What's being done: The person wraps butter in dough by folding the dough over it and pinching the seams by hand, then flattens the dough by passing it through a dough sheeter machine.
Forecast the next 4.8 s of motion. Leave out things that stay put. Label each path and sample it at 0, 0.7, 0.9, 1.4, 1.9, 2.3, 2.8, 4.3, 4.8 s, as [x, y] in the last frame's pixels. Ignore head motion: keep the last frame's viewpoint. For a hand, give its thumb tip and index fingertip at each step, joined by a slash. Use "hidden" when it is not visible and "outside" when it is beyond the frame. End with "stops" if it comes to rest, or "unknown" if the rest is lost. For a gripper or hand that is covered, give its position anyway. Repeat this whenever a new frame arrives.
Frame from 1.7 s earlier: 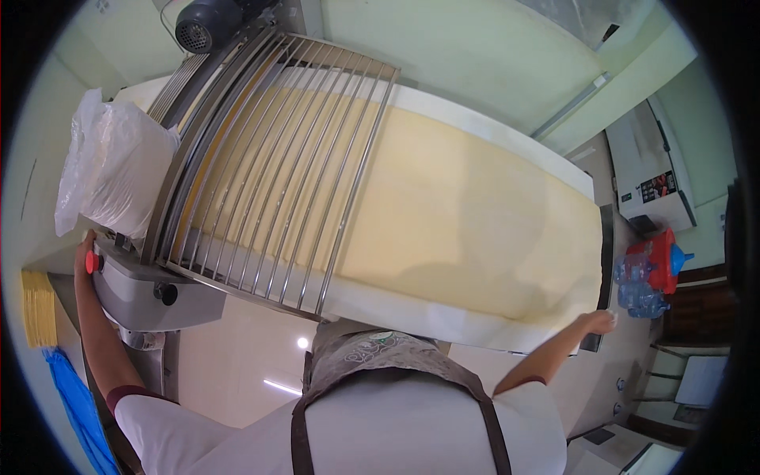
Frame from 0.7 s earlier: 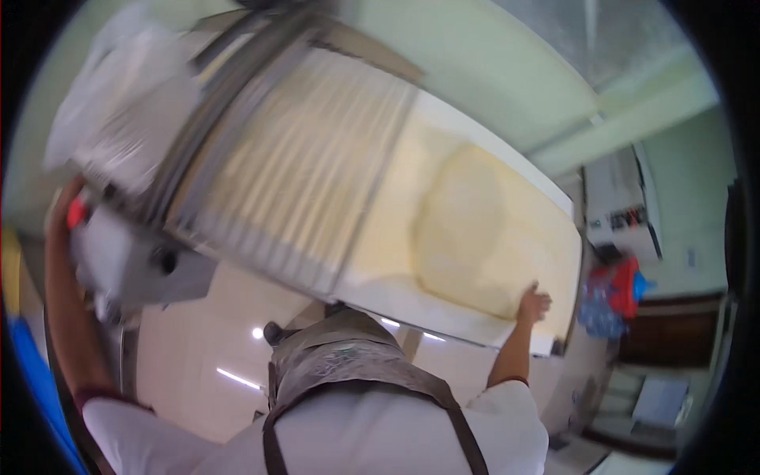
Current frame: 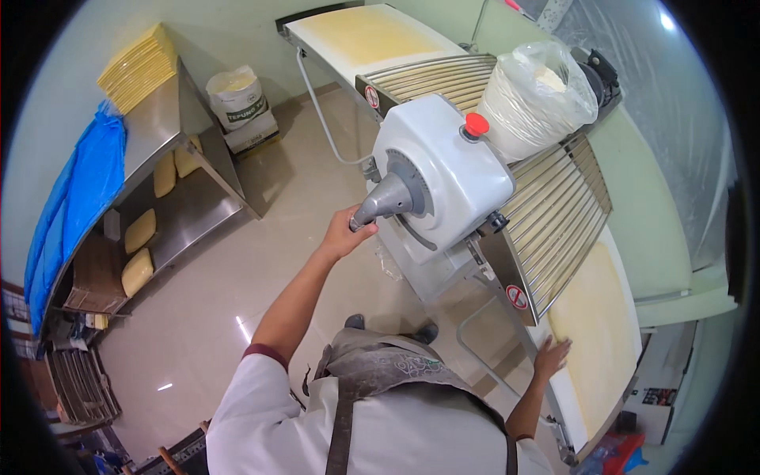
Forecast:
pale yellow dough sheet: [594, 315] [468, 100] [468, 100] [468, 100] [468, 100] [437, 82] [411, 44] [408, 63] [393, 28]
left hand: [375, 225]/[371, 221] [384, 222]/[373, 217] [386, 221]/[375, 217] [373, 236]/[375, 218] [349, 89]/[352, 82] [405, 80]/[412, 65] [374, 48]/[376, 54] [443, 75]/[459, 66] [388, 43]/[401, 36]
right hand: [550, 336]/[569, 337] [548, 323]/[563, 319] [569, 320]/[582, 318] [488, 182]/[514, 170] [504, 205]/[534, 213] [367, 75]/[383, 71] [358, 52]/[366, 53] [446, 88]/[458, 90] [494, 211]/[518, 231]

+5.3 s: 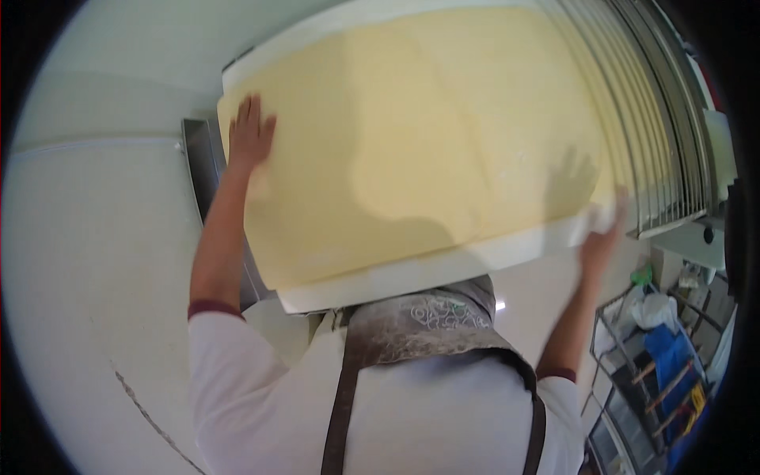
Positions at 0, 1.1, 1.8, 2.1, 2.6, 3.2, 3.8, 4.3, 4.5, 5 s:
pale yellow dough sheet: [398, 148] [370, 161] [421, 142] [436, 130] [475, 133] [403, 131] [387, 148] stops
left hand: [272, 115]/[255, 93] [263, 78]/[249, 86] [327, 54]/[326, 41] [481, 174]/[503, 131] [532, 32]/[533, 11] [416, 9]/[423, 16] [411, 44]/[406, 37] [401, 51]/[396, 44] stops
right hand: [593, 204]/[622, 186] [317, 272]/[318, 255] [448, 246]/[454, 234] [581, 182]/[607, 173] [584, 169]/[593, 163] [519, 203]/[511, 184] [499, 210]/[489, 190] [503, 216]/[491, 200] [468, 142]/[466, 104] [442, 159]/[435, 113]

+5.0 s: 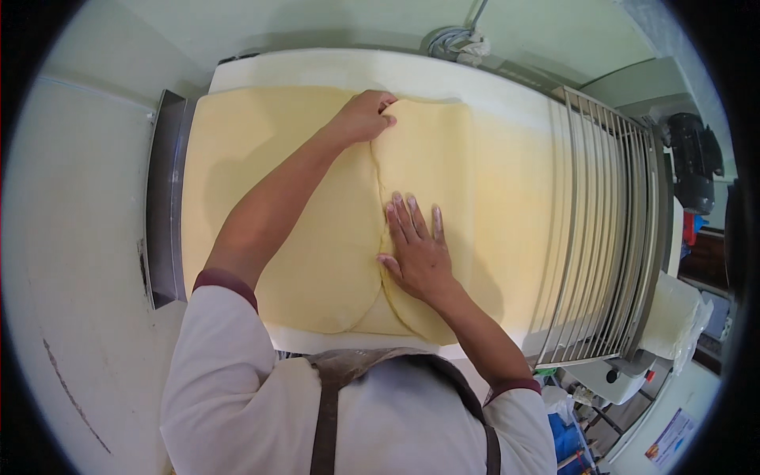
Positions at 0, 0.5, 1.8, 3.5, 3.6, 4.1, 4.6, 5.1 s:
pale yellow dough sheet: [332, 214] [328, 215] [329, 220] [342, 220] [341, 219] [340, 230] [329, 230] [324, 234]
left hand: [390, 116]/[395, 106] [376, 122]/[372, 95] [383, 199]/[358, 153] [381, 226]/[380, 226] [392, 296]/[392, 312] [409, 276]/[403, 264] [394, 259]/[391, 241] [383, 280]/[376, 243]
right hand: [380, 251]/[393, 205] [375, 216]/[393, 170] [463, 252]/[483, 217] [433, 326]/[436, 287] [431, 334]/[433, 302] [438, 319]/[447, 289] [408, 290]/[430, 250] [385, 284]/[396, 243]

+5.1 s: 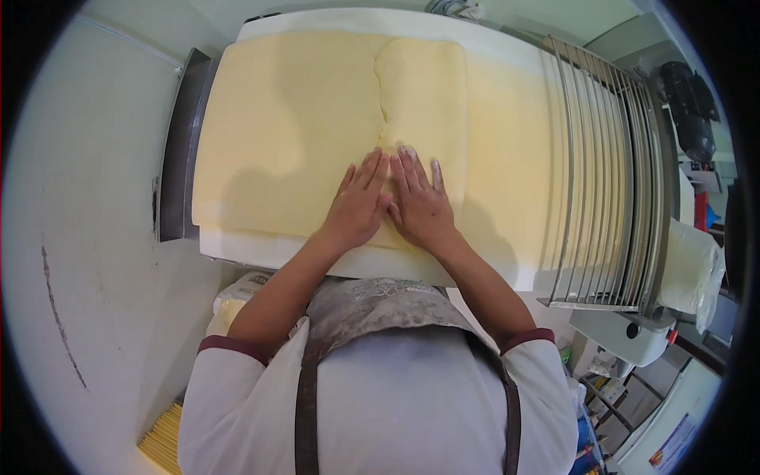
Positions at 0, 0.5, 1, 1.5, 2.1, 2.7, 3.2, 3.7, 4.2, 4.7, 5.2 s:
pale yellow dough sheet: [330, 140] [326, 143] [327, 133] [342, 133] [357, 128] [343, 138] [363, 141] [342, 129] [345, 128] [372, 116] [408, 138]
left hand: [385, 187]/[379, 150] [373, 145]/[364, 115] [378, 127]/[381, 100] [411, 124]/[402, 88] [459, 137]/[447, 99] [420, 71]/[400, 42] [415, 109]/[397, 80] [244, 52]/[242, 36] [205, 189]/[211, 183] [219, 73]/[228, 78] [372, 36]/[372, 28]
right hand: [388, 196]/[399, 153] [389, 165]/[405, 127] [387, 136]/[398, 106] [534, 220]/[542, 202] [678, 333]/[678, 327] [680, 315]/[677, 309] [674, 325]/[679, 323] [608, 311]/[624, 305] [213, 233]/[209, 197] [225, 193]/[217, 164] [350, 221]/[366, 200]

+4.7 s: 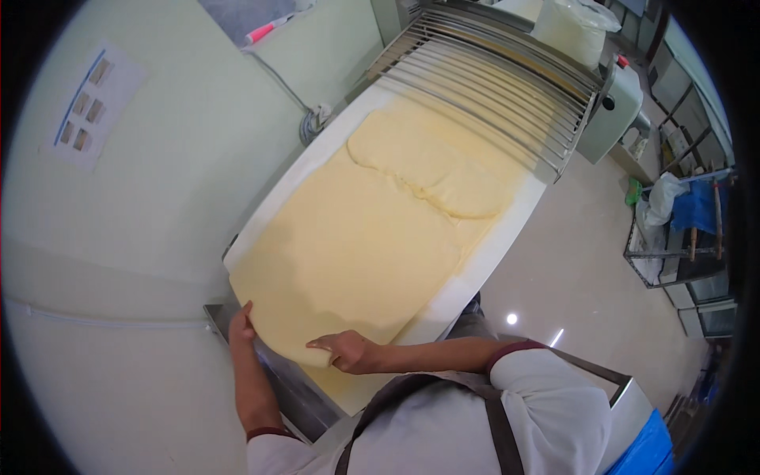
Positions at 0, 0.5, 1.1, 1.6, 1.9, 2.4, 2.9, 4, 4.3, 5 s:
pale yellow dough sheet: [362, 232] [392, 218] [382, 222] [387, 190] [409, 186] [416, 190] [413, 189] [411, 192] [408, 197] [414, 199]
left hand: [246, 300]/[254, 299] [309, 191]/[303, 187] [317, 164]/[309, 180] [331, 106]/[318, 121] [376, 102]/[360, 114] [396, 120]/[374, 112] [467, 164]/[432, 146] [403, 234]/[370, 220] [449, 295]/[426, 267] [364, 135]/[352, 131]
right hand: [331, 355]/[309, 341] [418, 290]/[414, 273] [419, 293]/[417, 279] [467, 233]/[453, 221] [498, 212]/[486, 202] [507, 206]/[498, 192] [585, 35]/[575, 27] [597, 131]/[601, 133] [592, 178]/[585, 173] [507, 199]/[508, 196]

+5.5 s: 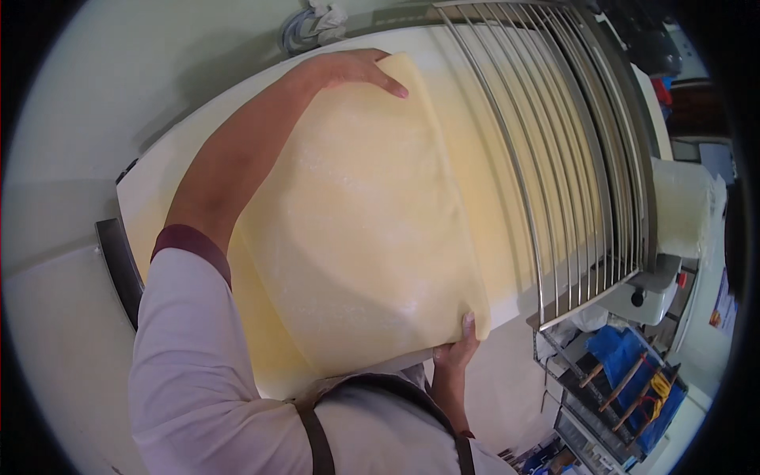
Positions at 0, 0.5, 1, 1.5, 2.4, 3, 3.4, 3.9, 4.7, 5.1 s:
pale yellow dough sheet: [362, 220] [296, 235] [317, 351] [288, 333] [430, 336] [445, 328] [416, 320] [436, 298] [582, 334] [582, 334]
left hand: [408, 90]/[404, 78] [142, 77]/[148, 48] [262, 351]/[249, 342] [298, 316]/[259, 291] [445, 303]/[438, 259] [461, 297]/[445, 252] [474, 292]/[452, 246] [460, 234]/[429, 207] [589, 327]/[585, 322] [620, 288]/[611, 290]
right hand: [467, 312]/[466, 296] [542, 301]/[573, 240] [489, 288]/[487, 279] [270, 296]/[257, 256] [466, 289]/[479, 263] [457, 272]/[475, 254] [476, 274]/[493, 248] [687, 299]/[696, 285] [646, 210]/[642, 199] [659, 211]/[647, 202]

